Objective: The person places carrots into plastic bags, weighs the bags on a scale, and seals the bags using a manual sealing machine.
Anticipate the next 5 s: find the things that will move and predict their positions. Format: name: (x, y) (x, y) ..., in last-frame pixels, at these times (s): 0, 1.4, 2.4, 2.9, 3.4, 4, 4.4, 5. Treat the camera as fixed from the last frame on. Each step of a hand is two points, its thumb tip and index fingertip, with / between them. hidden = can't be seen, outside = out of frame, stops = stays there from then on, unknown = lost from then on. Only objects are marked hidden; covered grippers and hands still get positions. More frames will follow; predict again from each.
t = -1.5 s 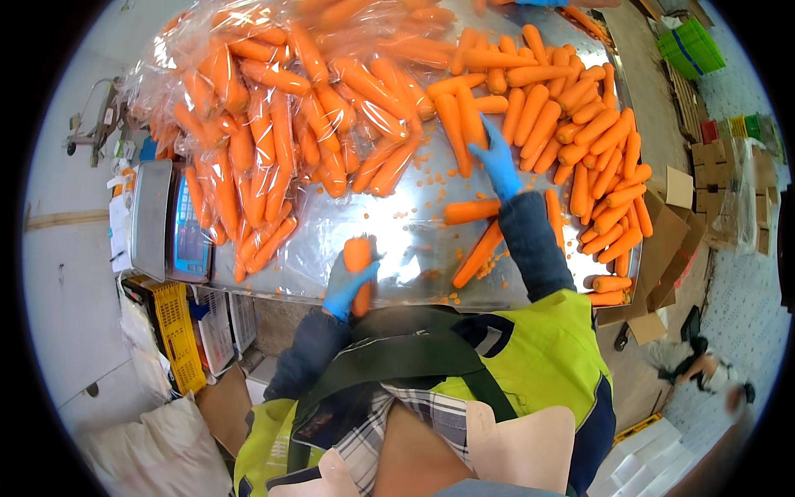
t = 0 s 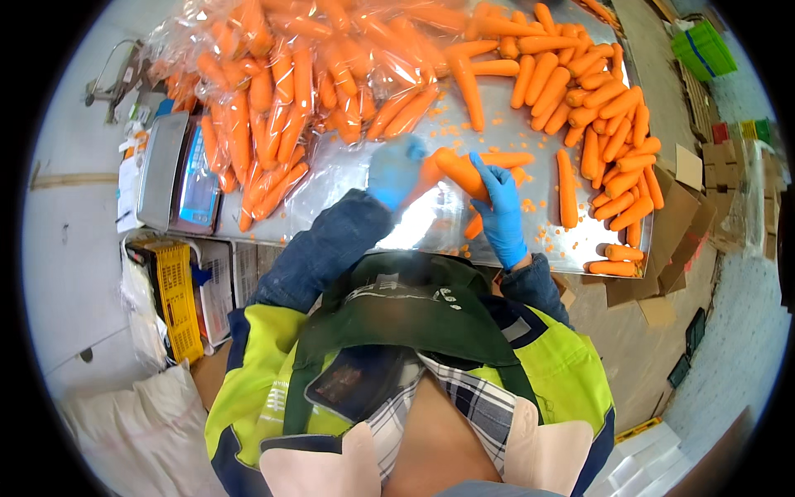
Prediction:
thick carrot: (462, 174) (478, 236) (432, 180) (347, 114) (164, 131) (163, 179) (163, 179) (130, 146)
orange carrot: (424, 179) (486, 213) (445, 161) (312, 131) (148, 151) (148, 189) (148, 189) (140, 128)
clear plastic bag for carrots: hidden (412, 199) (414, 135) (330, 135) (145, 132) (156, 193) (156, 193) (125, 129)
left hand: (417, 150)/(413, 150) (434, 212)/(427, 209) (391, 196)/(376, 187) (205, 162)/(240, 197) (76, 139)/(90, 141) (150, 290)/(157, 291) (146, 279)/(164, 277) (76, 113)/(81, 108)
right hand: (476, 203)/(474, 159) (481, 260)/(503, 201) (426, 211)/(445, 158) (335, 93)/(312, 83) (294, 195)/(284, 178) (386, 210)/(380, 197) (391, 212)/(384, 199) (400, 199)/(395, 189)

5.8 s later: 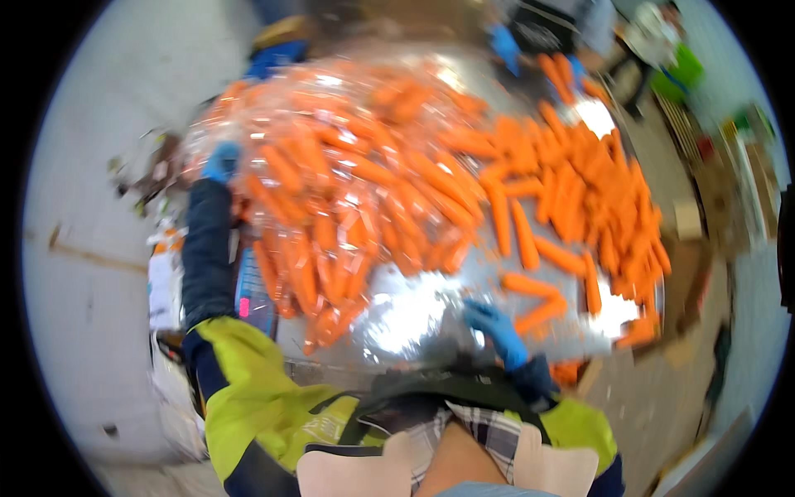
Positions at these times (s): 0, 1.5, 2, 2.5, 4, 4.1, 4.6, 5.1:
orange carrot: hidden (591, 278) (617, 343) hidden hidden hidden hidden hidden
large carrot: hidden (548, 238) (493, 310) (484, 346) (471, 367) (465, 367) (463, 362) (460, 361)
slender carrot: (530, 286) (530, 286) (530, 286) (530, 286) (518, 290) (541, 286) (598, 268) (598, 268)
long thin carrot: (539, 317) (539, 317) (539, 317) (539, 317) (520, 306) (541, 302) (598, 283) (598, 283)
left hand: (224, 150)/(224, 148) (547, 267)/(564, 259) (501, 280)/(500, 282) (501, 321)/(501, 327) (479, 339)/(480, 342) (470, 341)/(472, 342) (464, 338)/(467, 338) (463, 339)/(465, 337)
right hand: (475, 317)/(470, 304) (605, 283)/(584, 277) (625, 350)/(610, 343) (596, 343)/(597, 332) (533, 304)/(528, 276) (551, 300)/(549, 272) (519, 240)/(538, 211) (539, 222)/(524, 209)

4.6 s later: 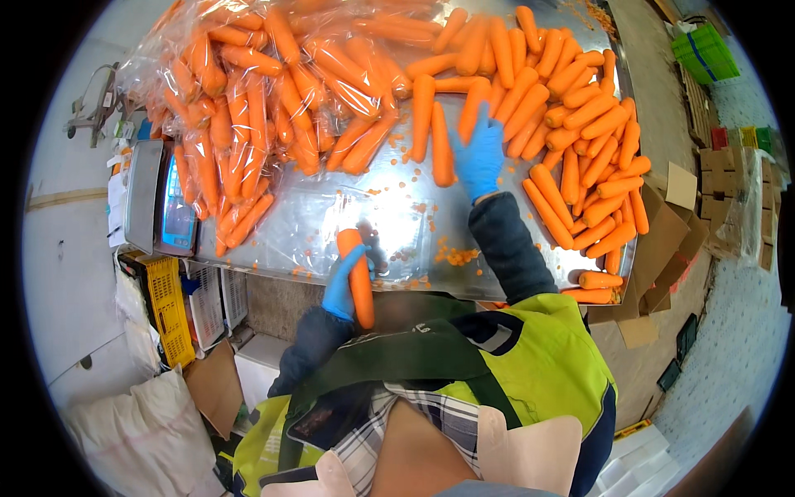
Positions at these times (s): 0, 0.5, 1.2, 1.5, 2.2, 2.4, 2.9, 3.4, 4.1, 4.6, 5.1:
large carrot: (356, 277) (356, 275) (359, 254) (343, 239) (454, 254) (453, 281) (441, 266) (446, 260) (376, 221) (253, 243) (119, 179)
tapered carrot: (472, 109) (472, 109) (472, 109) (464, 149) (420, 243) (417, 261) (434, 258) (440, 247) (380, 213) (286, 228) (191, 223)
clear plastic bag for carrots: hidden hidden hidden hidden (341, 231) (360, 233) (372, 227) (385, 236) (364, 212) (244, 245) (118, 188)
left hand: (358, 249)/(368, 249) (358, 249)/(366, 248) (359, 248)/(364, 222) (351, 253)/(340, 227) (412, 259)/(411, 241) (397, 249)/(385, 238) (398, 238)/(386, 233) (399, 233)/(395, 231) (370, 250)/(374, 253) (165, 247)/(176, 268) (88, 215)/(93, 219)
right hand: (448, 143)/(478, 111) (481, 126)/(462, 107) (484, 112)/(462, 100) (506, 131)/(488, 116) (446, 281)/(436, 255) (443, 314)/(442, 265) (454, 295)/(466, 235) (465, 284)/(466, 227) (389, 266)/(409, 204) (224, 204)/(214, 174) (265, 235)/(259, 220)

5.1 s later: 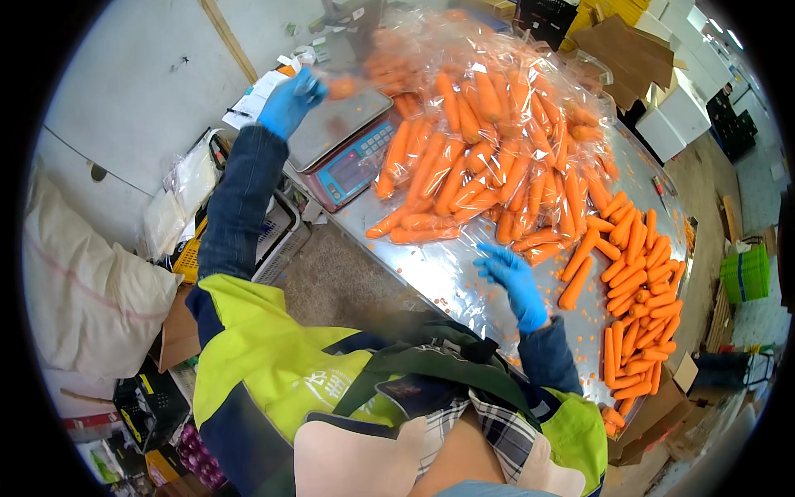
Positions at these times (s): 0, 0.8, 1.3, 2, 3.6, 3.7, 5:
large carrot: (340, 88) (299, 126) (361, 80) hidden hidden hidden hidden
tapered carrot: (397, 195) (284, 128) (338, 73) hidden hidden hidden hidden
clear plastic bag for carrots: (338, 93) (286, 138) (352, 63) (460, 83) hidden hidden hidden
pair of carrots: (576, 268) (576, 268) (576, 268) (576, 268) (560, 293) (557, 292) (303, 136)
left hand: (304, 74)/(306, 84) (254, 185)/(265, 191) outside (420, 52)/(427, 58) (559, 298)/(553, 295) (556, 298)/(550, 294) (308, 127)/(296, 126)
right hand: (492, 264)/(483, 248) (492, 308)/(488, 298) (516, 311)/(512, 301) (522, 312)/(519, 303) (570, 315)/(576, 302) (577, 315)/(583, 304) (519, 328)/(512, 326)

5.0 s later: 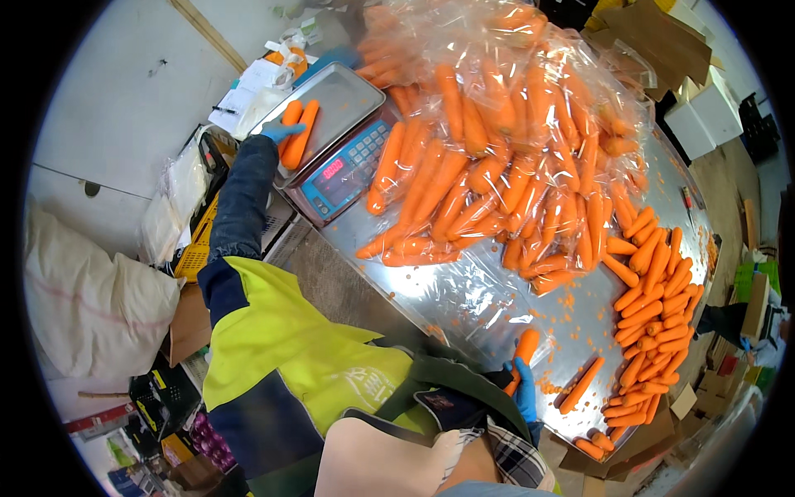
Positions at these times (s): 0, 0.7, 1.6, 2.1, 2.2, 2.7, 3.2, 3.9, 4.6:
pair of carrots: (296, 133) (307, 122) (569, 376) (554, 373) (550, 372) (538, 358) (558, 384) (585, 394) (693, 296)
orange carrot: (523, 358) (529, 344) (554, 382) (539, 374) (537, 373) (529, 355) (543, 385) (575, 392) (686, 290)
clear plastic bag for carrots: hidden hidden (503, 330) (504, 336) (500, 335) (534, 351) (577, 360) (575, 388) (693, 279)
left hand: (301, 124)/(291, 120) (326, 143)/(324, 133) (519, 355)/(514, 345) (517, 355)/(510, 351) (512, 354)/(506, 350) (534, 394)/(543, 391) (537, 377)/(543, 361) (578, 386)/(558, 397) (737, 216)/(731, 220)
right hand: (519, 361)/(513, 356) (516, 348)/(513, 336) (548, 384)/(565, 364) (539, 387)/(562, 357) (537, 386)/(561, 356) (528, 377)/(552, 342) (538, 398)/(554, 370) (593, 400)/(578, 395) (632, 379)/(634, 363)

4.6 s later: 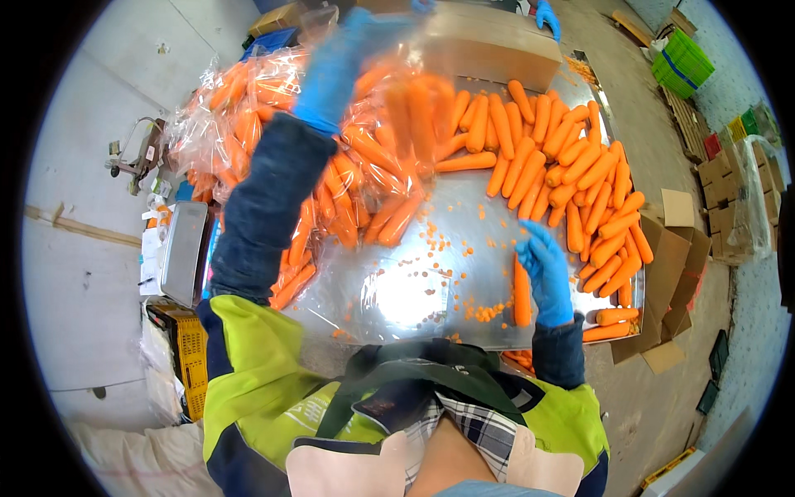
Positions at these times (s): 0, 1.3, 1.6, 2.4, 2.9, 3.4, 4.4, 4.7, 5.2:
bunch of carrots: hidden (470, 122) (466, 129) (505, 242) (499, 245) (483, 295) (492, 287) (480, 293) (466, 298)
left hand: (355, 23)/(390, 25) (473, 140)/(451, 119) (486, 149)/(463, 125) (470, 280)/(459, 270) (480, 266)/(476, 258) (477, 321)/(466, 299) (422, 303)/(414, 304) (423, 306)/(417, 308) (419, 300)/(411, 301)
right hand: (533, 240)/(523, 225) (472, 109)/(483, 92) (447, 113)/(452, 94) (543, 255)/(548, 234) (530, 263)/(537, 243) (482, 297)/(472, 283) (484, 297)/(488, 274) (488, 311)/(506, 270) (487, 315)/(485, 278)

